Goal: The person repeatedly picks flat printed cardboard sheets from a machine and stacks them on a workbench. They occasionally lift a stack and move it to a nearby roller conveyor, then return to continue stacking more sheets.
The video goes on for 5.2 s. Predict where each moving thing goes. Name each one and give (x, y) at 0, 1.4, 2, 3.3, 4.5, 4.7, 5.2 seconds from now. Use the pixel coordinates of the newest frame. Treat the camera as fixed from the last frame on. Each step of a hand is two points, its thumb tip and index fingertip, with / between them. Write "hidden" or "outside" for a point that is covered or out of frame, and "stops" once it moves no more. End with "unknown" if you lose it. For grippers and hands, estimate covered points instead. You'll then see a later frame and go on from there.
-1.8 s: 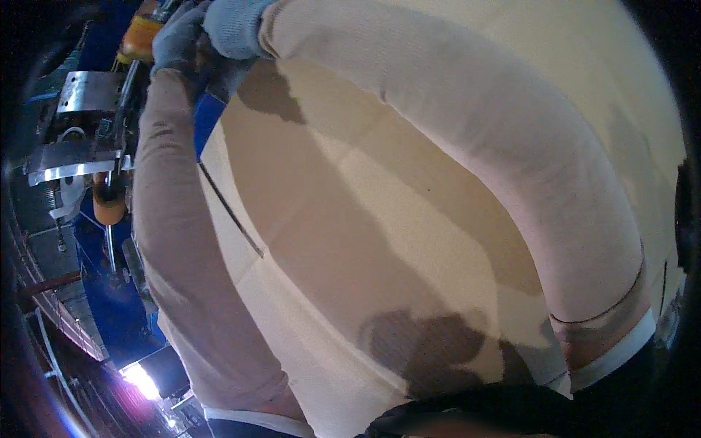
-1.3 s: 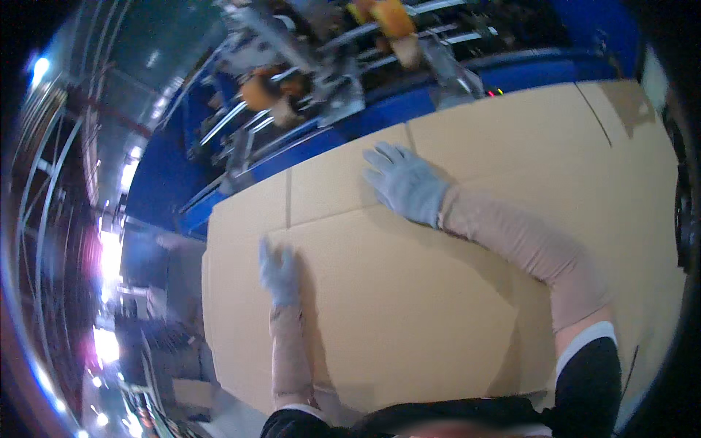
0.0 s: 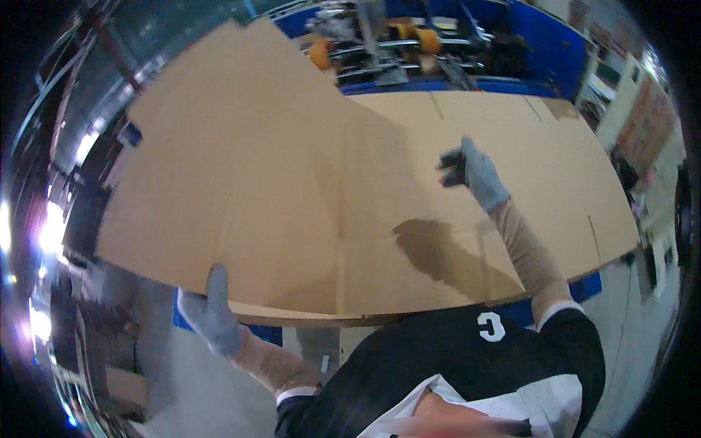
printed cardboard box sheet: (400, 197) (425, 193) (419, 184) (409, 151) (450, 193) stops
printed cardboard box sheet: hidden (275, 172) (275, 172) (275, 172) (435, 343) (466, 435) (489, 416)
left hand: (229, 273)/(214, 255) (272, 256)/(262, 237) (298, 254)/(295, 230) (336, 265)/(331, 243) (233, 421)/(218, 403) (311, 421)/(306, 404) (328, 393)/(326, 378)
right hand: (468, 137)/(445, 157) (595, 272)/(601, 258) (535, 214)/(541, 192) (461, 193)/(450, 181) (489, 298)/(465, 297) (521, 266)/(470, 280) (500, 292)/(482, 291)

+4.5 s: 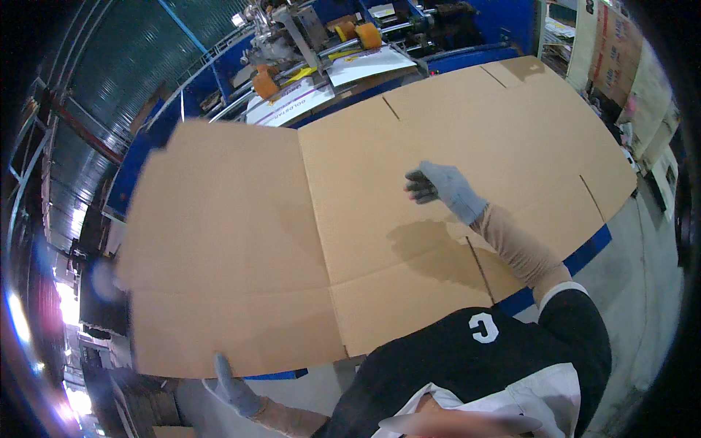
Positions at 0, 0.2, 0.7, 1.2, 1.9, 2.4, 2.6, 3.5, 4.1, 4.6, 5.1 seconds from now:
printed cardboard box sheet: (378, 203) (391, 215) (407, 188) (395, 163) (366, 159) (377, 197) (383, 211) (369, 250) (369, 250) (369, 250) hidden
printed cardboard box sheet: hidden (234, 247) (234, 247) (234, 247) (234, 247) (234, 247) (234, 247) (234, 247) (398, 337) (458, 280) (440, 305)
left hand: (223, 357)/(212, 346) (291, 330)/(278, 304) (305, 300)/(297, 280) (228, 306)/(214, 297) (345, 292)/(353, 268) (334, 279)/(344, 258) (330, 260)/(334, 238) (269, 436)/(268, 429) outside (414, 431)/(417, 420) (301, 436)/(292, 434)
right hand: (426, 161)/(410, 176) (423, 109)/(392, 144) (444, 163)/(430, 173) (617, 234)/(611, 219) (457, 247)/(445, 228) (449, 244)/(433, 228) (440, 226)/(426, 213) (504, 302)/(502, 292) (484, 336)/(466, 336) (506, 242)/(474, 230) (592, 296)/(595, 289)

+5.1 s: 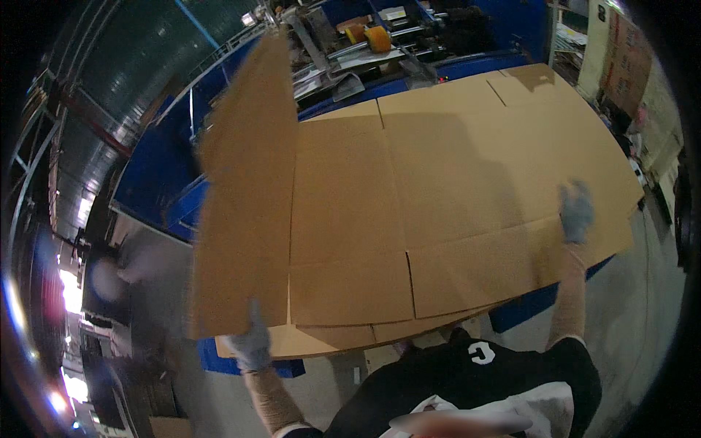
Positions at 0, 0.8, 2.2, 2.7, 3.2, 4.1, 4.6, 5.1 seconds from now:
printed cardboard box sheet: (405, 203) (388, 208) (367, 190) (383, 191) (409, 171) (371, 176) (367, 178) (365, 191)
left hand: (251, 301)/(241, 292) (306, 292)/(314, 270) (362, 107)/(361, 112) (366, 125)/(372, 130) (374, 148)/(378, 158) (367, 255)/(357, 231) (334, 296)/(342, 272) (336, 281)/(350, 265)
right hand: (565, 191)/(567, 186) (481, 232)/(468, 210) (434, 102)/(440, 109) (433, 101)/(443, 113) (465, 150)/(461, 167) (466, 233)/(467, 205) (488, 254)/(476, 230) (492, 249)/(472, 221)

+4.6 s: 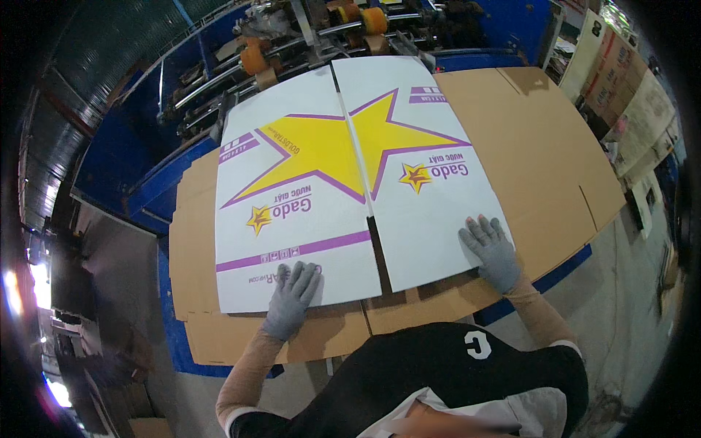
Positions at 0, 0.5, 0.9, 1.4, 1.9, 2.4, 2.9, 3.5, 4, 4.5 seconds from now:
printed cardboard box sheet: (358, 170) (356, 193) (353, 237) (350, 237) (350, 237) (350, 237) (350, 237) hidden hidden hidden
printed cardboard box sheet: (526, 164) (526, 164) (526, 164) (526, 164) (526, 164) (402, 361) (402, 410) (433, 374) (379, 427) (394, 336)
left hand: (309, 301)/(318, 275) (311, 285)/(328, 267) (283, 301)/(283, 281) (244, 419)/(234, 421) (245, 430)/(231, 427) outside outside (208, 423)/(199, 414) (243, 427)/(230, 422) (323, 413)/(333, 403)
right hand: (476, 258)/(466, 232) (480, 253)/(461, 223) (465, 225)/(453, 204) (477, 290)/(475, 279) (469, 376)/(470, 368) (458, 385)/(458, 372) (449, 332)/(416, 318) (588, 360)/(592, 359) (567, 402)/(579, 397) (456, 391)/(447, 380)

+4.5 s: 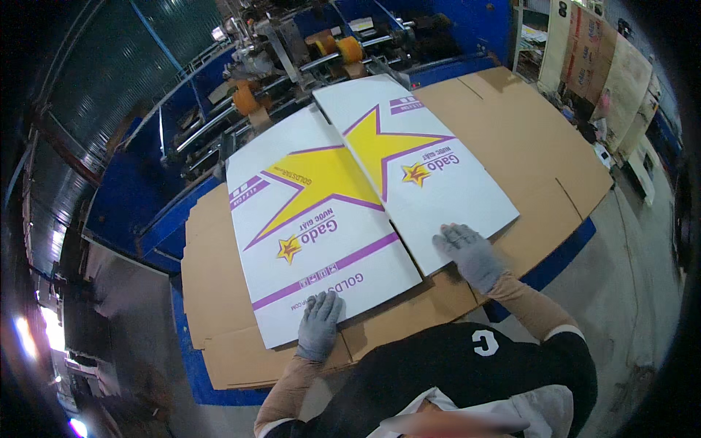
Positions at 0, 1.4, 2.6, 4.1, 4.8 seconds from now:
printed cardboard box sheet: (372, 195) (359, 212) (381, 193) (362, 230) (334, 295)
left hand: (332, 318)/(339, 298) (350, 118)/(350, 124) (360, 186)/(348, 182) (342, 314)/(329, 284) (270, 431)/(252, 431)
right hand: (455, 251)/(439, 236) (420, 117)/(424, 122) (458, 169)/(457, 181) (468, 268)/(473, 233) (464, 314)/(472, 296)

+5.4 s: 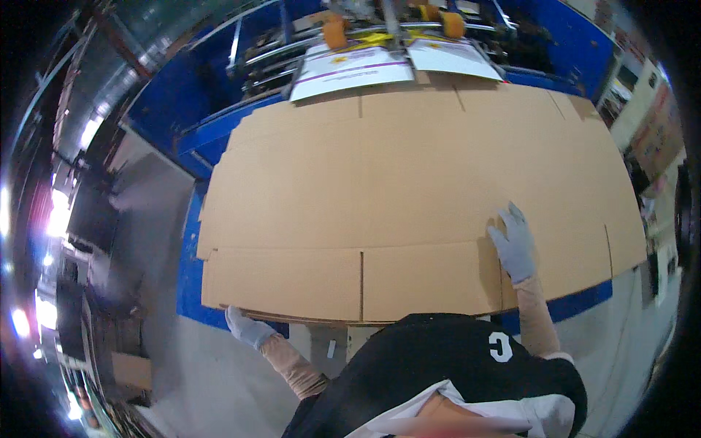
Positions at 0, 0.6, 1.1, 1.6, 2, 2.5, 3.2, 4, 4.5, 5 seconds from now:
printed cardboard box sheet: (422, 192) (408, 192) (420, 195) (446, 192) (441, 185) (434, 179) (435, 165) (425, 186) stops
printed cardboard box sheet: hidden hidden (264, 173) (264, 173) (264, 173) (264, 173) (264, 173) (264, 173) (264, 173) (396, 321)
left hand: (229, 308)/(229, 300) (245, 282)/(234, 261) (354, 277)/(365, 251) (280, 230)/(274, 213) (226, 230)/(218, 219) (314, 246)/(314, 225) (358, 257)/(376, 236) (307, 323)/(289, 309) (234, 375)/(228, 374) (225, 394)/(210, 381)
right hand: (492, 232)/(503, 213) (507, 194)/(486, 199) (472, 121)/(454, 124) (540, 209)/(538, 206) (610, 302)/(607, 297) (573, 243)/(579, 227) (488, 250)/(481, 230) (474, 306)/(479, 290) (515, 373)/(522, 362) (511, 366)/(516, 356)

